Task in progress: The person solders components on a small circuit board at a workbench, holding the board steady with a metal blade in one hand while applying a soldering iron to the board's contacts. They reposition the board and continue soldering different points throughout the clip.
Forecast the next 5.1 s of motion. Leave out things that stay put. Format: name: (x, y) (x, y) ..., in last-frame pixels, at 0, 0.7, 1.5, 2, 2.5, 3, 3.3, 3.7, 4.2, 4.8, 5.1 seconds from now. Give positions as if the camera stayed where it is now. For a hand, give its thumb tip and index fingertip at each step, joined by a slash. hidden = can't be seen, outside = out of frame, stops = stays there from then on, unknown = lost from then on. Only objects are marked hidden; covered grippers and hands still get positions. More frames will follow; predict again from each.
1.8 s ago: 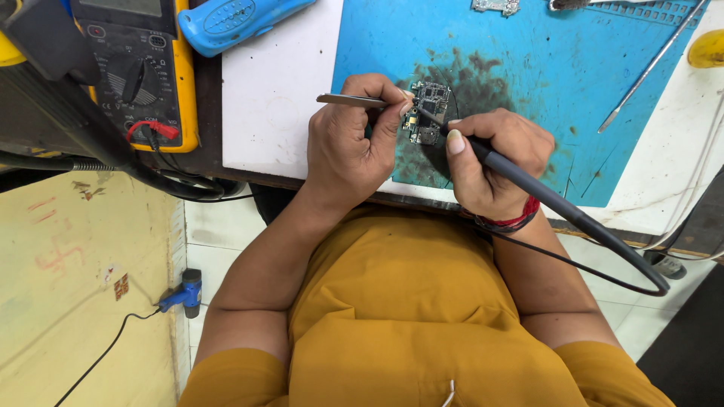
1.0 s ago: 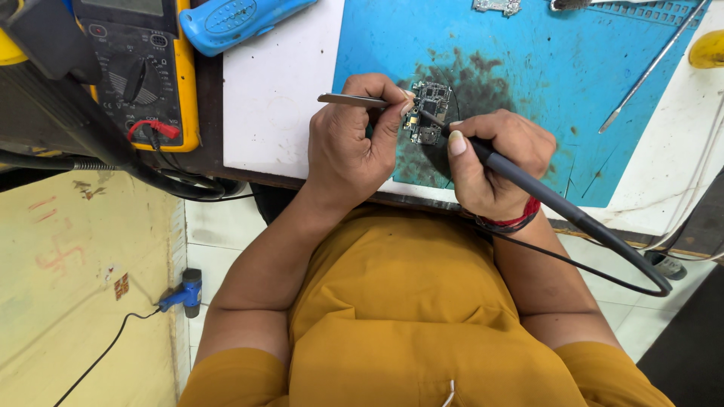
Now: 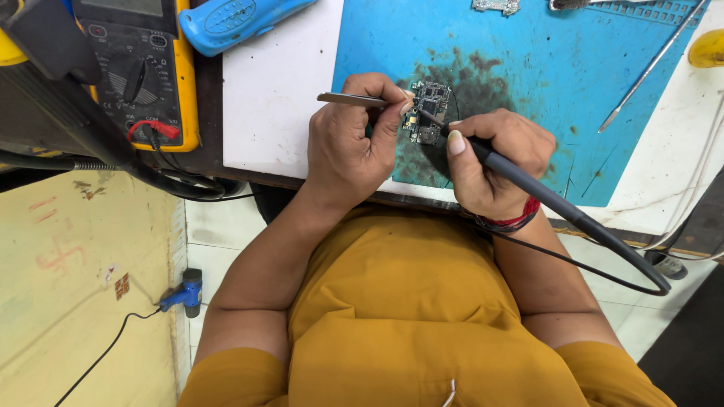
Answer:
soldering iron with gray handle: (514, 173) (513, 173) (513, 172) (513, 172) (504, 170) (455, 136) (457, 139) (498, 156) (531, 168) (517, 173) (516, 172)
flat metal blade: (360, 101) (359, 101) (359, 100) (360, 101) (358, 101) (344, 99) (345, 99) (348, 98) (358, 97) stops
right hand: (458, 130)/(462, 133) (457, 129)/(462, 132) (457, 127)/(462, 130) (457, 128)/(461, 128) (461, 118)/(466, 104) (421, 127)/(441, 81) (451, 118)/(444, 82) (463, 117)/(495, 82) (471, 129)/(484, 121) (462, 128)/(470, 135) (461, 128)/(470, 137)

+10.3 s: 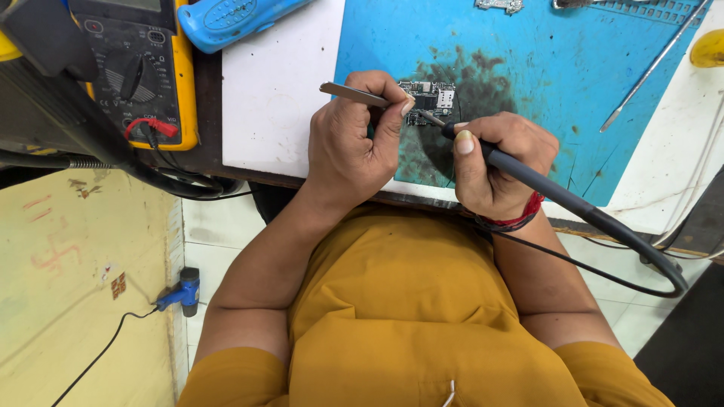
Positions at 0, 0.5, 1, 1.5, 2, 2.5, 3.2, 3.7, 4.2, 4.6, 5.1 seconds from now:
soldering iron with gray handle: (519, 170) (518, 170) (517, 171) (519, 172) (517, 171) (517, 171) (518, 171) (466, 129) (474, 131) (531, 164) (526, 181)
right hand: (463, 128)/(474, 137) (464, 127)/(473, 137) (462, 128)/(473, 137) (463, 128)/(473, 137) (462, 128)/(473, 137) (461, 128)/(474, 137) (464, 127)/(472, 133) (427, 126)/(458, 81) (453, 108)/(468, 72) (486, 123)/(499, 105) (473, 137)/(482, 142)

